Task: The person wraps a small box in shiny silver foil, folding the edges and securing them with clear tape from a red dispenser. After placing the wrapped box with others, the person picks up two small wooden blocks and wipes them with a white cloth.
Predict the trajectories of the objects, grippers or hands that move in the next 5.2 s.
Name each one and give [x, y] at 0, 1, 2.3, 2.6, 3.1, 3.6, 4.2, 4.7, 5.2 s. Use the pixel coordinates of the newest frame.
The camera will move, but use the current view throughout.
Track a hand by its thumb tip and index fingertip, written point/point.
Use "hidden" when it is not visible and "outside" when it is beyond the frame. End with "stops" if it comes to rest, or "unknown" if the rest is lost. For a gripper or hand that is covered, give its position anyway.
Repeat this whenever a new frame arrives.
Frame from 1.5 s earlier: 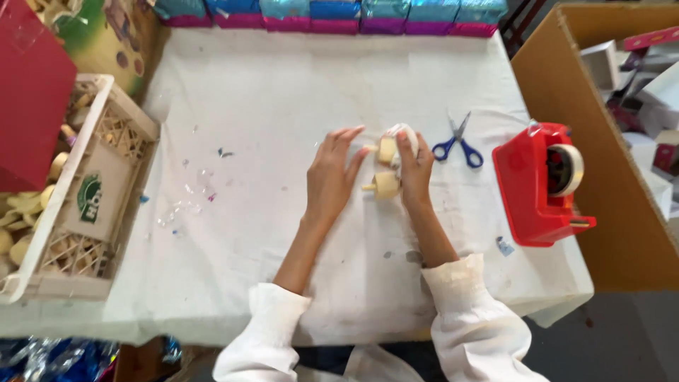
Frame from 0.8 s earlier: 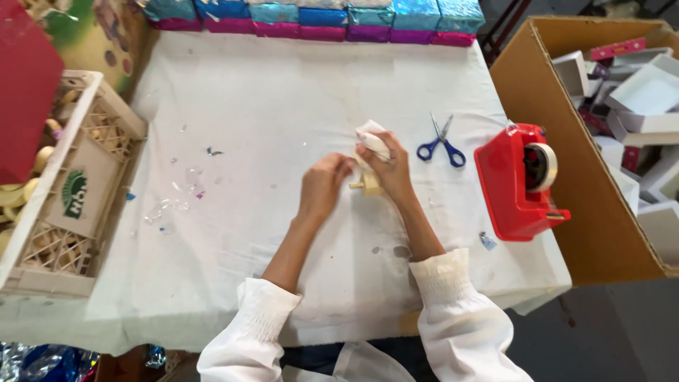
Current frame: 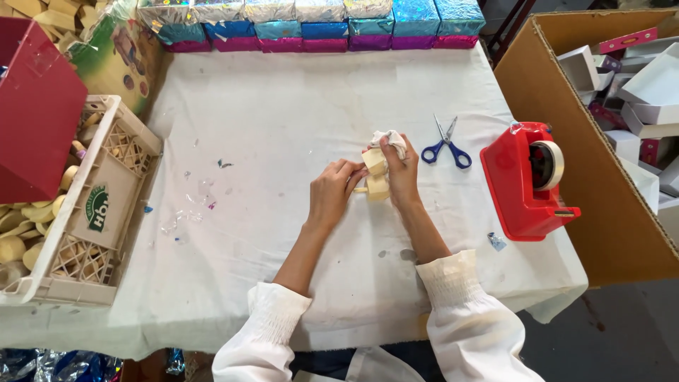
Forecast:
white cloth: [390, 141] [380, 150] [410, 149] [385, 154] [402, 150] [395, 153] [406, 147] [420, 149] [406, 149]
small wooden block with peg: [375, 160] [366, 163] [381, 155] [371, 149] [374, 152] [378, 161] [380, 161] [392, 168] [379, 165]
left hand: [365, 170]/[359, 168] [355, 166]/[351, 162] [367, 170]/[361, 171] [363, 167]/[356, 166] [359, 165]/[358, 166] [376, 178]/[368, 175] [369, 172]/[367, 172] [376, 178]/[372, 178] [366, 172]/[363, 170]
right hand: [382, 138]/[379, 138] [364, 153]/[370, 142] [441, 131]/[401, 135] [401, 131]/[379, 116] [409, 131]/[404, 123] [384, 140]/[384, 143] [388, 139]/[385, 136] [417, 128]/[408, 134] [400, 135]/[387, 132]

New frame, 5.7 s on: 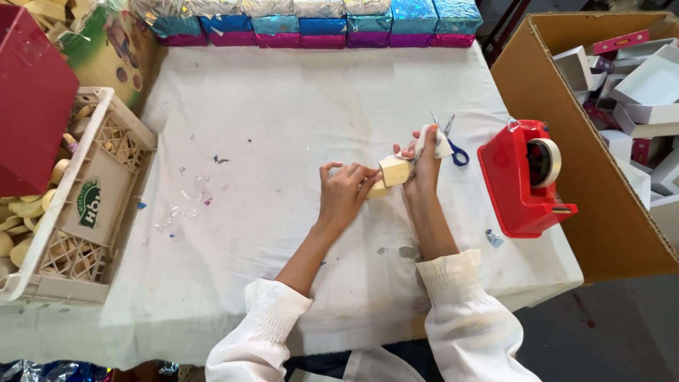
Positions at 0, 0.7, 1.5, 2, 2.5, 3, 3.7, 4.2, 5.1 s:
white cloth: [431, 142] [392, 150] [383, 158] [407, 154] [397, 151] [421, 151] [406, 149] [426, 145] [411, 148]
small wooden block with peg: [395, 170] [376, 155] [369, 155] [390, 155] [378, 162] [393, 166] [383, 159] [389, 161] [374, 150]
left hand: [379, 178]/[373, 177] [362, 162]/[361, 159] [357, 166]/[356, 163] [376, 177]/[376, 179] [376, 177]/[371, 179] [380, 182]/[373, 181] [369, 168]/[361, 169] [371, 169]/[367, 169] [364, 163]/[363, 167]
right hand: [432, 130]/[418, 134] [396, 134]/[381, 123] [387, 139]/[377, 124] [412, 130]/[405, 128] [379, 145]/[395, 127] [415, 133]/[412, 138] [391, 135]/[385, 142] [413, 131]/[405, 139] [445, 138]/[415, 122]

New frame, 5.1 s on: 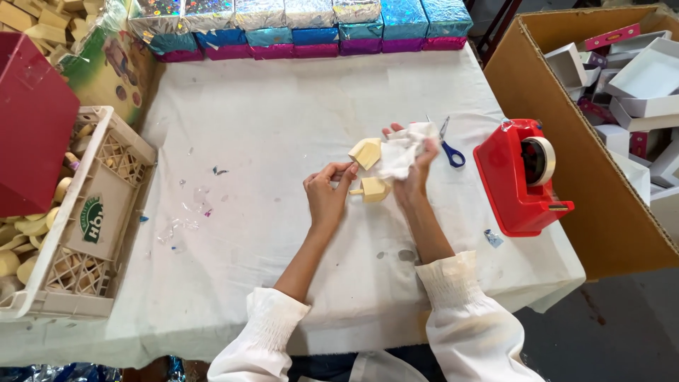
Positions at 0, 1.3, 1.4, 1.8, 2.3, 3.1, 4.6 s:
white cloth: [403, 150] [399, 143] [408, 140] [386, 145] [407, 142] [388, 143] [399, 141]
small wooden block with peg: [366, 153] [374, 161] [374, 164] [366, 162] [375, 162] [367, 158] [367, 152]
right hand: [436, 137]/[406, 124] [389, 134]/[382, 131] [399, 132]/[390, 128] [370, 145]/[379, 126] [405, 134]/[396, 123] [398, 134]/[375, 129] [403, 138]/[392, 123]

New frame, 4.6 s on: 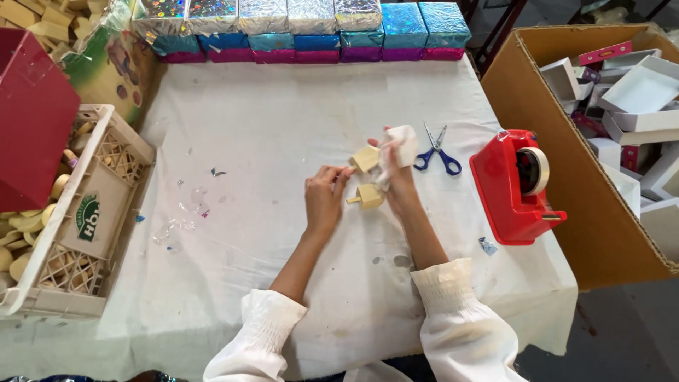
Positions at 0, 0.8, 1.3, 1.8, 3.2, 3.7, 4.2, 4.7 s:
white cloth: [397, 149] [379, 156] [381, 157] [381, 154] [384, 153] [409, 151] [389, 155] [376, 158]
small wooden block with peg: [365, 159] [363, 161] [361, 163] hidden [360, 176] [370, 165] [369, 173] [366, 169]
left hand: [349, 172]/[348, 172] [361, 184]/[357, 177] [351, 171]/[350, 167] [356, 176]/[353, 179] [358, 182]/[354, 181] [358, 180]/[355, 181] [362, 185]/[357, 183] [355, 181]/[351, 182]
right hand: [401, 146]/[391, 131] [372, 151]/[375, 131] [369, 153]/[368, 144] [365, 160]/[379, 139] [380, 152]/[385, 129] [394, 146]/[388, 137] [378, 150]/[378, 145] [359, 161]/[369, 143]

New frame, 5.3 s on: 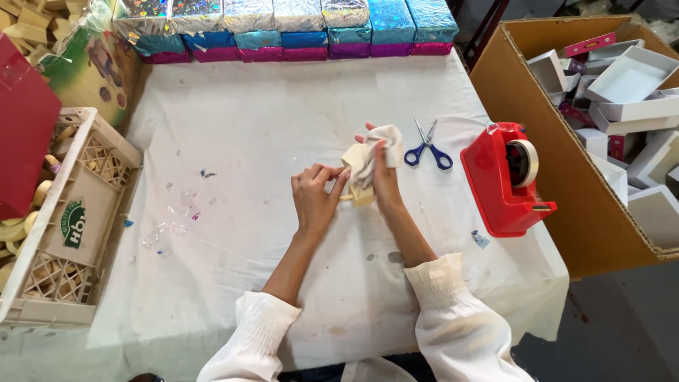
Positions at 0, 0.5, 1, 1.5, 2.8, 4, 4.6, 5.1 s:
white cloth: [379, 150] [385, 148] [377, 154] [404, 146] [381, 149] [392, 146] [384, 147] [377, 147]
small wooden block with peg: [354, 158] [362, 161] [358, 166] [356, 147] [317, 154] stops
small wooden block with peg: [362, 195] [362, 195] [362, 195] [362, 195] [343, 152] [361, 163] stops
left hand: [349, 174]/[342, 177] [352, 177]/[349, 178] [353, 179]/[348, 177] [341, 168]/[336, 164] [342, 172]/[333, 174] [350, 176]/[348, 180] stops
right hand: [384, 140]/[372, 127] [372, 140]/[366, 137] [362, 146]/[365, 139] [394, 138]/[392, 133] [381, 140]/[374, 130] [384, 138]/[373, 136] [373, 141]/[369, 138] [361, 147]/[363, 144]

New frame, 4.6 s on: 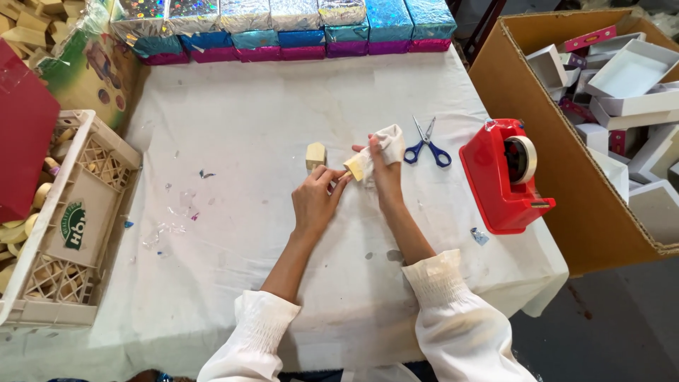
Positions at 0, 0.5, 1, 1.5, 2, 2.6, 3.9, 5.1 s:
white cloth: [384, 147] [377, 148] [360, 153] [369, 152] [361, 155] [389, 147] [375, 149] [352, 166]
small wooden block with peg: [358, 167] [355, 164] [344, 159] [355, 166] [359, 167] [365, 168] [359, 169] hidden
right hand: [373, 142]/[369, 139] [360, 148]/[363, 145] [354, 152]/[358, 128] [359, 148]/[359, 144] [369, 151]/[357, 134] [382, 147]/[378, 134] [362, 147]/[362, 141] [360, 151]/[349, 139]

